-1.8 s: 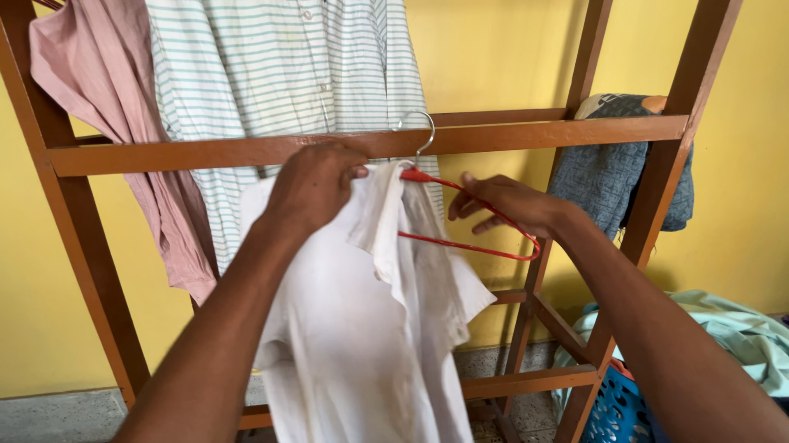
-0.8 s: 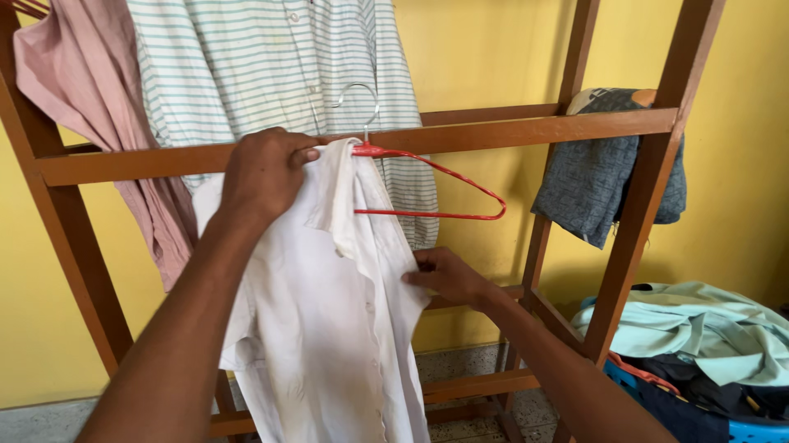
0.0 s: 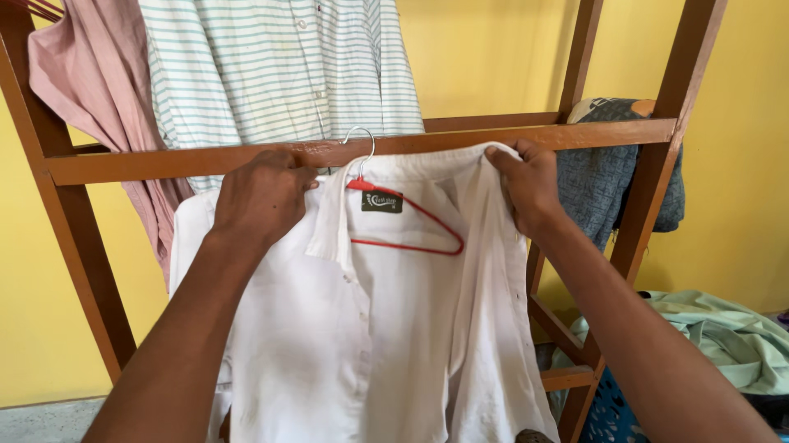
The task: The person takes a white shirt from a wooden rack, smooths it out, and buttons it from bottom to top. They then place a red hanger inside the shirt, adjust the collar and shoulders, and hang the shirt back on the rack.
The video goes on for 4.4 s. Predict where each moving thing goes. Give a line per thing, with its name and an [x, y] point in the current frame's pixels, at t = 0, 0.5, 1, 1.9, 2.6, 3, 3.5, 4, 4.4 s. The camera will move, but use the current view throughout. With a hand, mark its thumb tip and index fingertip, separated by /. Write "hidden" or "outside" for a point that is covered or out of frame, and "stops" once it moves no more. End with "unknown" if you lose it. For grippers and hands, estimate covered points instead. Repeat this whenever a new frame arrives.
white shirt: [376, 308] [378, 309] [382, 316] [429, 310] [433, 307] [435, 304] [473, 291] [485, 294] [431, 316]
red hanger: [364, 201] [368, 182] [379, 192] [415, 183] [416, 199] [422, 191] [444, 166] [426, 181] [410, 194]
left hand: [302, 181]/[307, 179] [303, 172]/[310, 170] [318, 178]/[327, 171] [344, 180]/[338, 179] [402, 133]/[415, 130] [395, 128]/[404, 116] [374, 191]/[377, 180] [383, 207]/[381, 199] [331, 201]/[340, 200]
right hand: [489, 151]/[488, 156] [440, 221]/[427, 223] [442, 199]/[442, 190] [477, 174]/[483, 167] [480, 182]/[477, 178] [487, 171]/[487, 168] [505, 139]/[510, 141] [472, 149]/[479, 144] [472, 185]/[475, 186]

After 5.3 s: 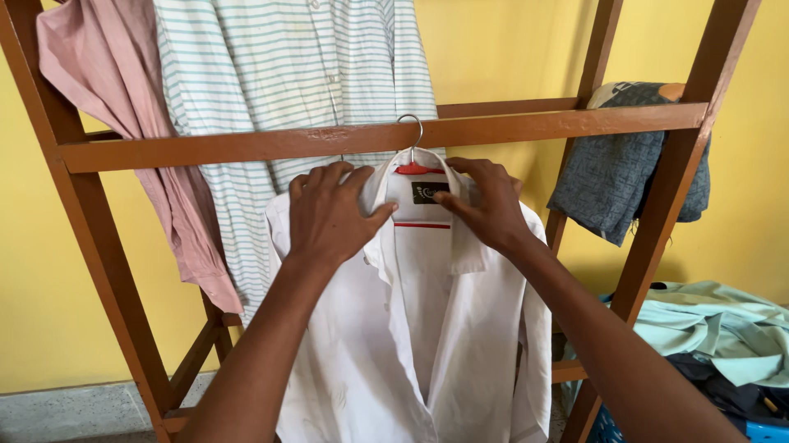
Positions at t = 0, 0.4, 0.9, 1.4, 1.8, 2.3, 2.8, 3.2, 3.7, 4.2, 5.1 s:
white shirt: [413, 314] [403, 311] [383, 307] [411, 303] [419, 298] [389, 307] [389, 300] [395, 280] stops
red hanger: [415, 186] [398, 187] [385, 185] [395, 182] [394, 181] [390, 181] [390, 181] [390, 181] [390, 181] [390, 181] [388, 174]
left hand: [385, 202]/[365, 172] [341, 193]/[334, 185] [334, 185]/[320, 165] [318, 182]/[318, 155] [327, 196]/[327, 161] [376, 212]/[372, 209] [373, 254]/[368, 221] [381, 288]/[366, 261] [343, 283]/[320, 258] [318, 293]/[306, 276] [293, 187]/[267, 158]
right hand: [445, 192]/[450, 164] [451, 170]/[441, 164] [436, 191]/[437, 171] [455, 170]/[453, 154] [457, 156]/[459, 145] [404, 201]/[410, 193] [399, 245]/[403, 215] [430, 267]/[435, 241] [439, 281]/[446, 236] [473, 261]/[503, 209] [461, 255]/[495, 200]

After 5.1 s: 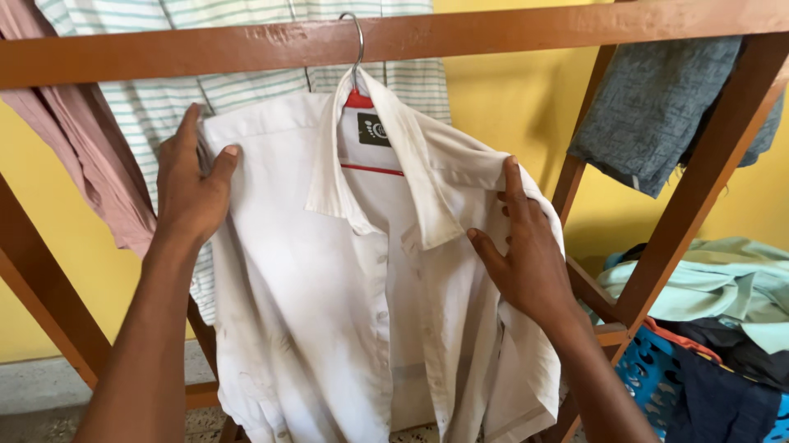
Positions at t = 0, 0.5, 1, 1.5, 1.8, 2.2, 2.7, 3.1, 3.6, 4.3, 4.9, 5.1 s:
white shirt: [382, 265] [395, 273] [403, 275] [377, 277] [372, 273] [377, 267] stops
red hanger: [361, 123] [389, 116] [395, 113] [376, 185] stops
left hand: [233, 147]/[193, 107] [210, 186]/[212, 174] [206, 206]/[203, 192] [300, 268]/[284, 226] [365, 291]/[330, 253] [370, 295]/[360, 259] [399, 297]/[346, 254] [364, 290]/[355, 290] [385, 303]/[372, 291] [403, 313]/[392, 303] [401, 299]/[400, 299] [400, 296]/[400, 291]
right hand: [469, 235]/[517, 157] [496, 186]/[547, 99] [481, 176]/[523, 91] [468, 254]/[496, 196] [450, 270]/[454, 251] [414, 292]/[400, 251] [414, 276]/[428, 259] [431, 267]/[438, 256] [414, 286]/[411, 274] [420, 292]/[414, 271] [416, 294]/[418, 286] [403, 299]/[409, 296]

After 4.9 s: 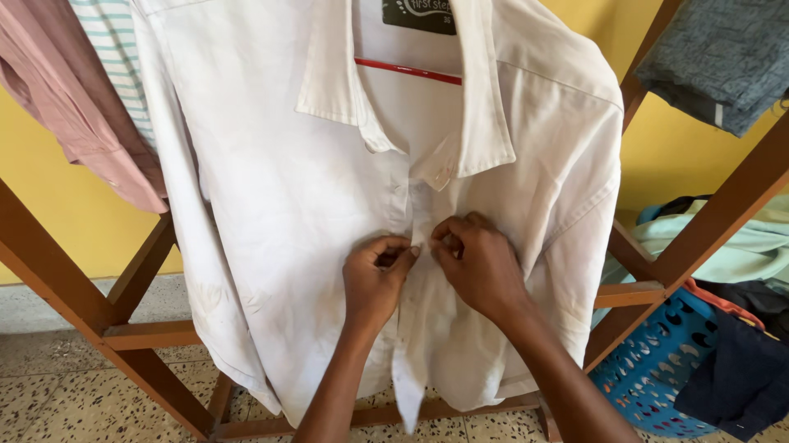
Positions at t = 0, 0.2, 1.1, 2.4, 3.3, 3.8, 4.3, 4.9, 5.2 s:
white shirt: [388, 203] [389, 204] [387, 200] [367, 201] [380, 204] stops
left hand: [418, 249]/[416, 249] [417, 244]/[418, 239] [406, 242]/[384, 230] [394, 250]/[379, 252] [406, 272]/[409, 248] [408, 262]/[410, 237] [402, 257]/[409, 240] [402, 257]/[407, 234] [392, 254]/[397, 235]
right hand: [436, 244]/[439, 235] [421, 249]/[428, 246] [428, 254]/[426, 242] [410, 258]/[411, 254] [420, 257]/[429, 244] [420, 253]/[426, 232] [425, 250]/[434, 230] [423, 252]/[431, 232] [431, 249]/[440, 228]

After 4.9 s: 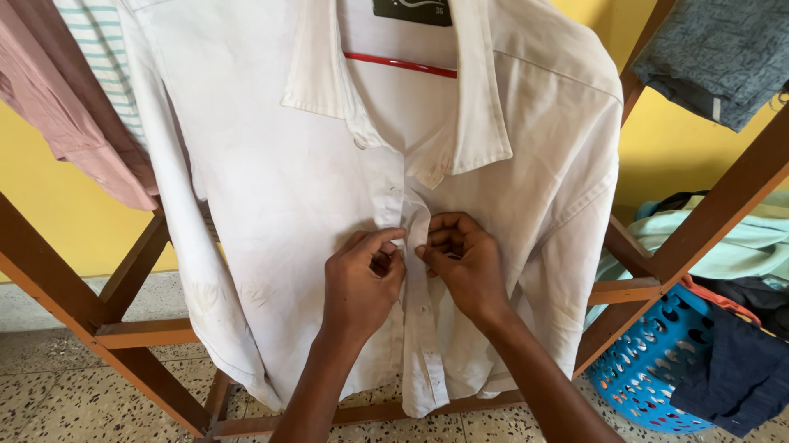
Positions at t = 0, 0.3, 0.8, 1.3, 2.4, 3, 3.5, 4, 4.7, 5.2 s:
left hand: [399, 254]/[404, 230] [389, 252]/[393, 232] [404, 255]/[410, 244] [404, 250]/[406, 239] [399, 239]/[391, 227] [400, 240]/[390, 220] [403, 242]/[390, 222] [400, 242]/[382, 224] stops
right hand: [420, 249]/[429, 228] [429, 246]/[437, 225] [422, 250]/[428, 229] [424, 254]/[423, 228] [409, 257]/[417, 225] [413, 256]/[420, 246] [419, 253]/[426, 246] [411, 258]/[419, 240] [421, 251]/[415, 249] [410, 263]/[409, 252]

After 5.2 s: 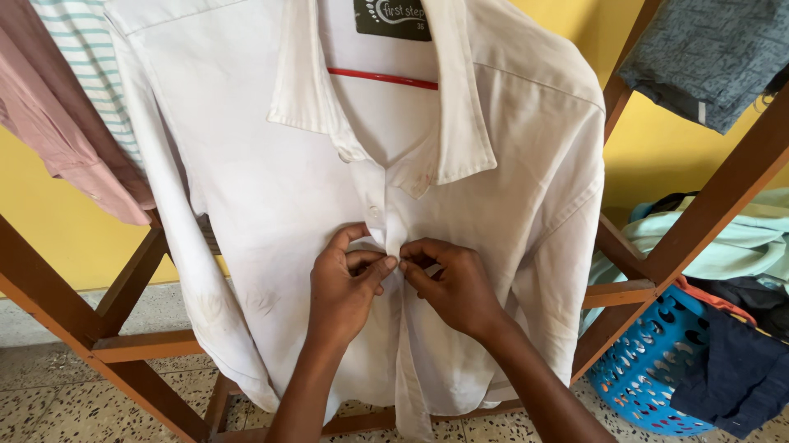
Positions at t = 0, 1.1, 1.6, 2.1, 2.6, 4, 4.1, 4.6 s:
left hand: [396, 256]/[379, 232] [372, 229]/[368, 219] [368, 230]/[371, 216] [379, 235]/[376, 219] [390, 241]/[382, 210] [379, 233]/[381, 227] [381, 235]/[384, 228] [385, 233]/[384, 221]
right hand: [405, 268]/[405, 258] [387, 252]/[399, 223] [392, 255]/[397, 229] [395, 246]/[408, 221] [395, 236]/[397, 229] [406, 236]/[402, 228] stops

